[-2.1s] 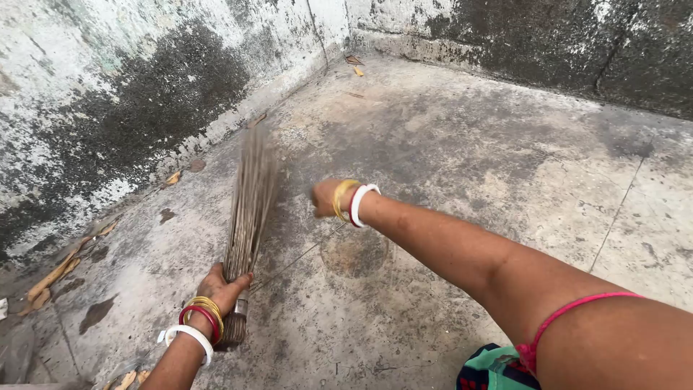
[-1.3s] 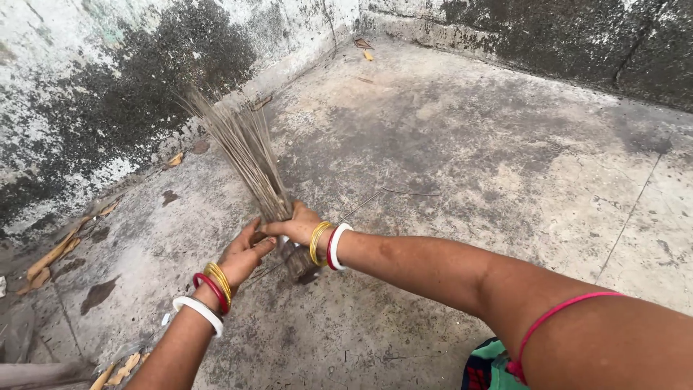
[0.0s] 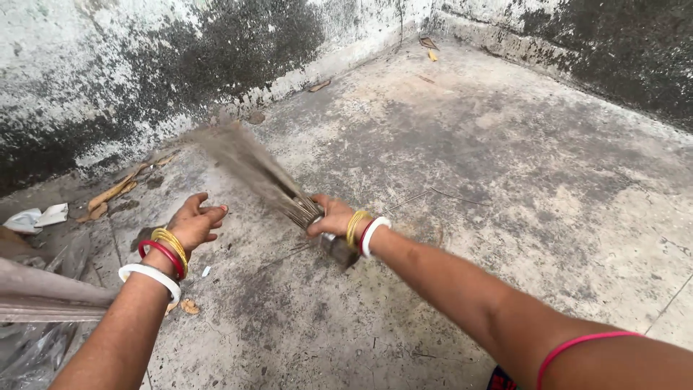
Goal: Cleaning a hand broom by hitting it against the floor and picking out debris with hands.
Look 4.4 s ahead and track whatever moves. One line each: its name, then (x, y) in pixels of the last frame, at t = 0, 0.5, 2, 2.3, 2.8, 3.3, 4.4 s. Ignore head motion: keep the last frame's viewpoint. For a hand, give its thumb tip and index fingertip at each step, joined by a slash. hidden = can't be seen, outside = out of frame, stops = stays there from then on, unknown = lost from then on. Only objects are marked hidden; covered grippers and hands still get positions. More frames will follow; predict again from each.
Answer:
stick hand broom: (276, 190) (281, 217) (426, 161) (361, 176) (366, 132) (445, 179) (403, 172)
left hand: (226, 209)/(204, 194) (247, 204)/(228, 189) (306, 200)/(291, 186) (317, 195)/(303, 181) (377, 149)/(379, 162) (429, 218)/(416, 200) (417, 212)/(399, 209)
right hand: (306, 237)/(305, 203) (337, 271)/(332, 223) (395, 192)/(414, 185) (378, 211)/(385, 191) (376, 145)/(381, 139) (408, 84)/(408, 84) (425, 100)/(423, 98)

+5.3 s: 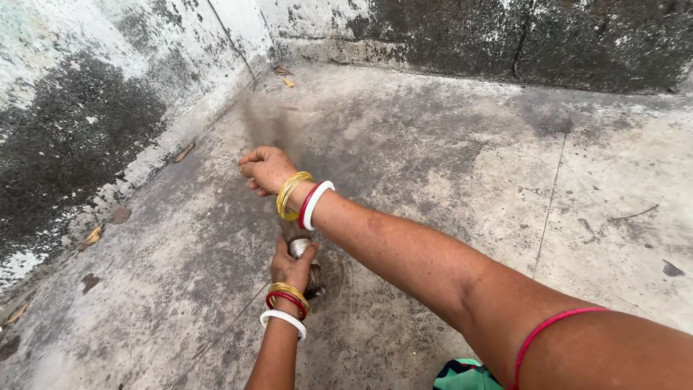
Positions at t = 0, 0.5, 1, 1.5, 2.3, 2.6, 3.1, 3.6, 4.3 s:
stick hand broom: (281, 200) (243, 222) (261, 229) (280, 247) (266, 264) (215, 264) (187, 319) (243, 276) (202, 303)
left hand: (309, 244)/(287, 233) (277, 236)/(263, 245) (295, 258)/(267, 254) (284, 307)/(255, 280) (290, 311)/(264, 301) (254, 301)/(232, 305) (248, 320)/(223, 337) (268, 318)/(229, 314) (221, 338)/(208, 340)
right hand: (243, 170)/(240, 165) (248, 165)/(246, 160) (248, 166)/(244, 163) (248, 171)/(246, 166) (241, 170)/(237, 165) (230, 173)/(227, 167) (213, 180)/(210, 177) (212, 186)/(208, 182) (207, 191)/(202, 186)

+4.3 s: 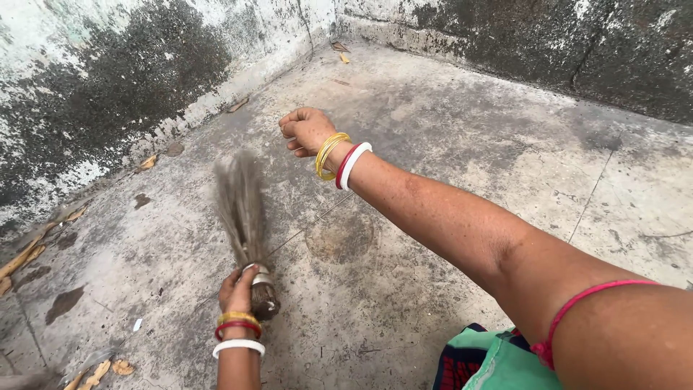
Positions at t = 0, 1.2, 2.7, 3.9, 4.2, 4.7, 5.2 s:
stick hand broom: (248, 233) (226, 240) (138, 287) (245, 241) (217, 233) (172, 235) (175, 212)
left hand: (259, 266)/(244, 267) (253, 265)/(225, 265) (200, 289)/(179, 307) (285, 282)/(253, 275) (269, 263)/(243, 269) (261, 266)/(233, 275) (217, 268)/(199, 256)
right hand: (285, 129)/(280, 124) (268, 140)/(263, 137) (243, 175)/(238, 171) (248, 170)/(245, 167) (265, 182)/(262, 180) (246, 249)/(262, 231) (231, 271)/(245, 254)

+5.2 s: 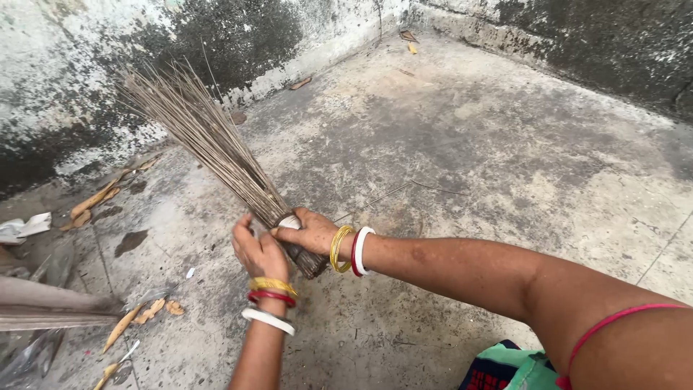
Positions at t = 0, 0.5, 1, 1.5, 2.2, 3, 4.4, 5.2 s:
stick hand broom: (233, 173) (196, 291) (278, 254) (293, 249) (252, 264) (204, 280) (177, 302) (230, 242)
large clear plastic sheet: (38, 341) (38, 341) (38, 341) (38, 341) (38, 341) (38, 341) (253, 162) (282, 146)
small crumpled translucent plastic bag: hidden hidden hidden hidden hidden hidden (236, 127) (281, 109)
long yellow dry leaf: (121, 326) (121, 326) (121, 326) (121, 326) (188, 200) (273, 136) stops
small orange dry leaf: (174, 308) (214, 251) (243, 208) (266, 174) (349, 146) stops
left hand: (262, 232)/(248, 218) (233, 211)/(218, 192) (217, 234)/(203, 219) (228, 217)/(215, 199) (209, 234)/(196, 215) (181, 251)/(165, 235) (164, 246)/(149, 228) (219, 220)/(205, 199)
right hand: (276, 238)/(289, 224) (271, 333)/(270, 293) (323, 315)/(331, 275) (332, 312)/(338, 284) (254, 326)/(274, 300) (198, 354)/(227, 326) (204, 371)/(226, 323) (263, 286)/(279, 262)

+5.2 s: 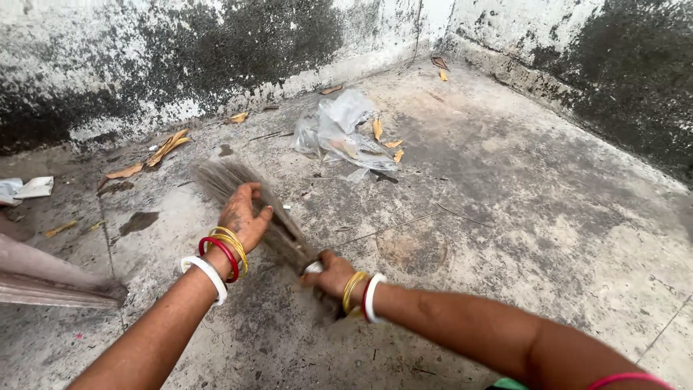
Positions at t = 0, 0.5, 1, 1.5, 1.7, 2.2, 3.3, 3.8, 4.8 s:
stick hand broom: (273, 233) (342, 219) (397, 209) (436, 186) (444, 192) (499, 210) (441, 185) (450, 214) (471, 225)
large clear plastic sheet: (341, 146) (341, 146) (433, 118) (462, 116) (563, 117) (563, 117) (563, 117) (563, 117) (540, 122)
small crumpled translucent plastic bag: (349, 109) (349, 109) (425, 89) (449, 93) (544, 87) stops
left hand: (268, 209)/(256, 186) (305, 209)/(293, 187) (336, 206)/(327, 186) (364, 213)/(356, 192) (367, 212)/(358, 192) (384, 210)/(376, 190) (440, 213)/(430, 217) (428, 262)/(406, 232) (451, 279)/(428, 248)
right hand: (302, 283)/(316, 261) (357, 260)/(368, 253) (393, 243)/(394, 248) (430, 215)/(441, 220) (444, 232)/(454, 232) (497, 251)/(508, 249) (484, 194)/(475, 199) (465, 157)/(462, 164) (465, 155)/(463, 158)

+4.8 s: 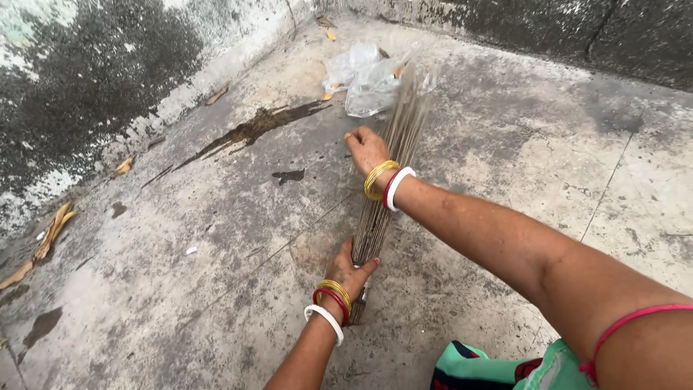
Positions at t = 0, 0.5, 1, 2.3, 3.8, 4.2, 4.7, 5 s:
stick hand broom: (379, 200) (313, 206) (348, 175) (359, 171) (322, 164) (253, 186) (299, 153) (308, 147)
large clear plastic sheet: (381, 89) (362, 78) (365, 68) (250, 87) stops
small crumpled translucent plastic bag: (352, 65) (352, 65) (370, 37) (358, 42) stops
left hand: (376, 260)/(349, 237) (344, 249)/(315, 248) (364, 209)/(340, 214) (367, 204)/(347, 200) (332, 200)/(316, 199) (268, 207)/(273, 215) (321, 194)/(302, 195) (316, 170)/(317, 183)
right hand: (348, 135)/(351, 137) (349, 121)/(354, 123) (363, 101)/(364, 100) (358, 98)/(356, 100) (271, 156)/(268, 150) (278, 157)/(274, 152) (282, 145)/(274, 140) (292, 140)/(284, 135)

